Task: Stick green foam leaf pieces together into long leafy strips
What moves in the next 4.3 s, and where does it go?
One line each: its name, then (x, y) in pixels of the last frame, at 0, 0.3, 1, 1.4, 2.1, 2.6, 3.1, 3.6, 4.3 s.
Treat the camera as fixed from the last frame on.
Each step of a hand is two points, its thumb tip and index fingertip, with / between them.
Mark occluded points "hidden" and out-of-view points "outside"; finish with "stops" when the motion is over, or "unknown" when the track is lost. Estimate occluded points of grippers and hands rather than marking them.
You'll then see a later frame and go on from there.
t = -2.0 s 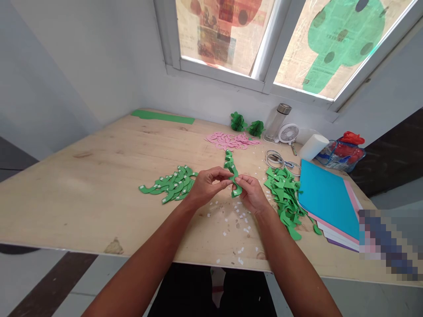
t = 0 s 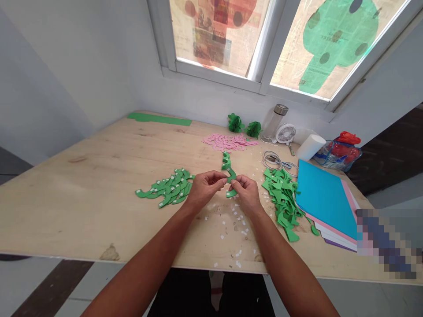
wavy green foam leaf piece: (231, 179) (229, 179) (227, 179) stops
left hand: (229, 181)/(229, 181) (228, 182)/(226, 183) (226, 180)/(224, 182) (228, 182)/(225, 183) (224, 178)/(221, 179) (223, 177)/(221, 177) (228, 181)/(225, 180) stops

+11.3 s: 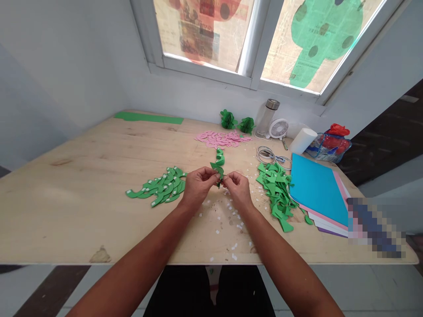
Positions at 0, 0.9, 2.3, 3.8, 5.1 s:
right hand: (224, 178)/(224, 183) (222, 178)/(224, 183) (223, 178)/(222, 177) (221, 178)/(224, 178) (217, 183)/(217, 176)

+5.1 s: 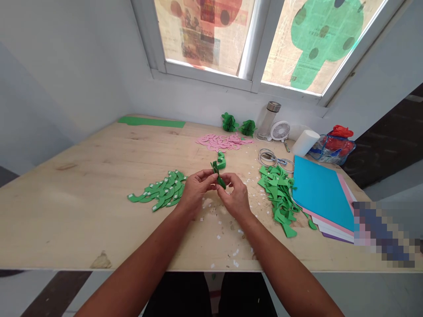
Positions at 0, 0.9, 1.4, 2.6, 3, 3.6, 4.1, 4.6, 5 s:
wavy green foam leaf piece: (215, 169) (215, 168) (216, 169) (214, 195) stops
left hand: (220, 175)/(219, 173) (219, 175)/(219, 173) (218, 174)/(219, 173) (221, 179)/(223, 172) (221, 180)/(221, 172) (217, 175)/(216, 169) (215, 175)/(210, 167) (222, 179)/(218, 170) (221, 178)/(217, 167)
right hand: (218, 187)/(219, 179) (222, 179)/(223, 176) (222, 179)/(223, 175) (226, 177)/(227, 174) (227, 176)/(227, 173) (227, 178)/(226, 175) (222, 180)/(220, 178) (220, 181)/(219, 183) (222, 179)/(222, 182)

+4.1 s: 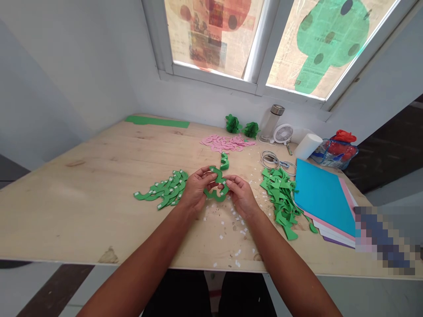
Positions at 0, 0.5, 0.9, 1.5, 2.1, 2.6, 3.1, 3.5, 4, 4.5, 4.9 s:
wavy green foam leaf piece: (220, 179) (224, 182) (227, 183) (226, 180) (226, 180) (224, 181) (226, 180) (226, 180) (226, 181) (225, 181) (231, 183)
left hand: (219, 176)/(215, 168) (226, 180)/(222, 172) (225, 179)/(221, 168) (223, 180)/(224, 175) (221, 178)/(223, 177) (221, 178)/(223, 179) (222, 179)/(224, 177) (221, 180)/(224, 178) (220, 179)/(223, 179) stops

